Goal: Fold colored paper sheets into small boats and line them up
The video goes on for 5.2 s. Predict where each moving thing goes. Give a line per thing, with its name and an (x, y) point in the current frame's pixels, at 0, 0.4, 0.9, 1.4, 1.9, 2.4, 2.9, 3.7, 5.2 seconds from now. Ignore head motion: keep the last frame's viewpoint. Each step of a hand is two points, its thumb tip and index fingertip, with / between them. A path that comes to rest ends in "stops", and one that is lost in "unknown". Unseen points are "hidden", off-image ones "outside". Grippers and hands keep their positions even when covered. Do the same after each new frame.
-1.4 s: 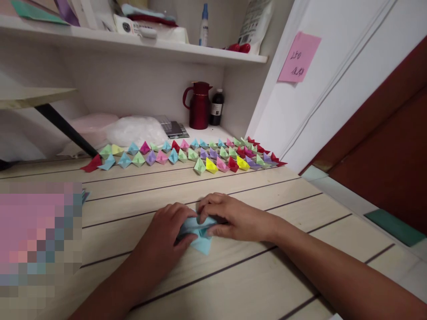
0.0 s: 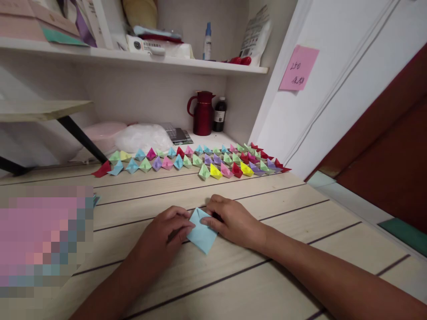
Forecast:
light blue folded paper: (202, 231) (203, 232) (206, 230) (204, 234) (201, 240) (195, 247) (192, 245) (195, 218) (202, 211)
left hand: (189, 227)/(196, 231) (185, 232)/(196, 233) (180, 235)/(206, 228) (176, 241)/(205, 232) (181, 227)/(192, 218) (190, 244)/(184, 235) (190, 242)/(191, 207) (184, 217)/(180, 223) (192, 216)/(189, 227)
right hand: (203, 222)/(209, 221) (206, 221)/(200, 204) (211, 216)/(205, 212) (208, 227)/(217, 220) (212, 233)/(202, 210) (200, 240)/(194, 216) (199, 237)/(200, 235) (197, 219)/(196, 192) (199, 217)/(207, 215)

